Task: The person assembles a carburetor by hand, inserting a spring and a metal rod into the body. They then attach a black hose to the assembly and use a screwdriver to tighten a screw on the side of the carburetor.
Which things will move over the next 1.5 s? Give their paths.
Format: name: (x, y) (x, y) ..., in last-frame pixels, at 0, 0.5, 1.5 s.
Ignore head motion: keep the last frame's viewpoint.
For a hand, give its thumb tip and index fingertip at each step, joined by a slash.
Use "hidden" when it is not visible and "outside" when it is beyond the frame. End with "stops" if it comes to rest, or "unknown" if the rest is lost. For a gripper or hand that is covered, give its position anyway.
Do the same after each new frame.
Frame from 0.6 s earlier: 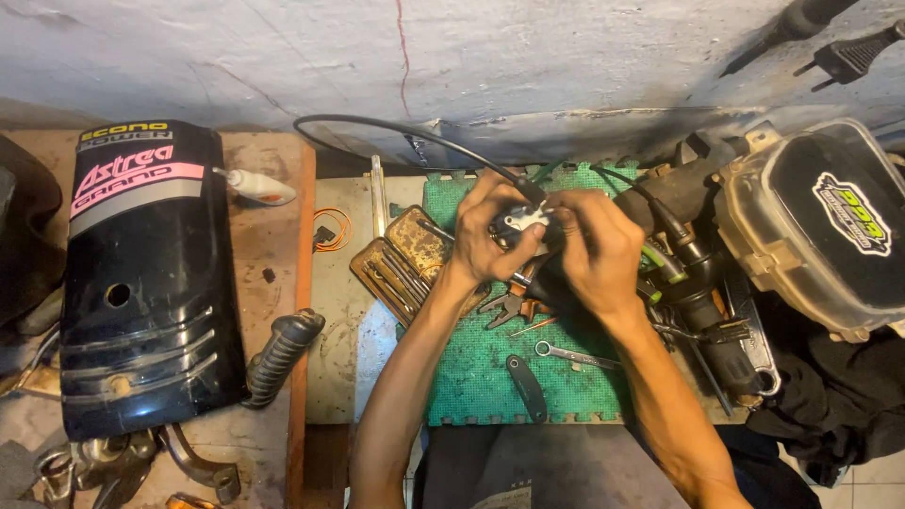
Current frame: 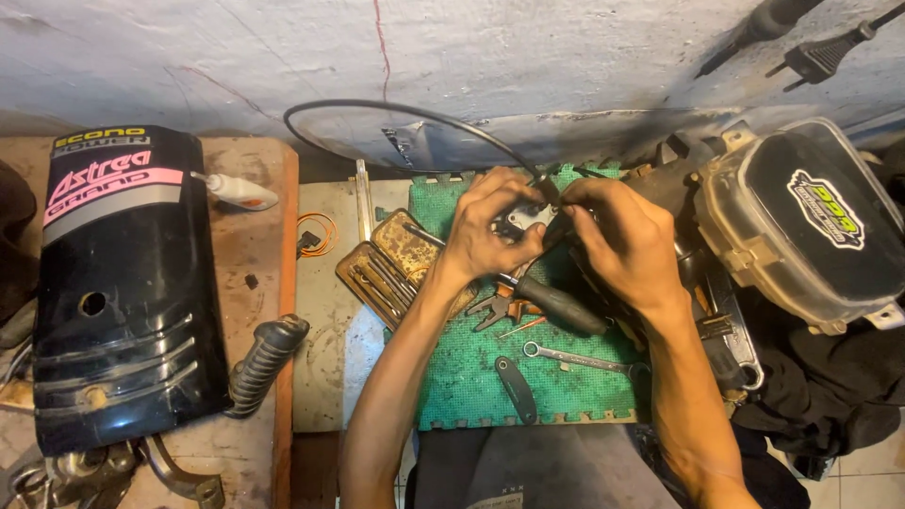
right hand: (571, 208)/(577, 191) (558, 216)/(557, 196) (565, 217)/(573, 193)

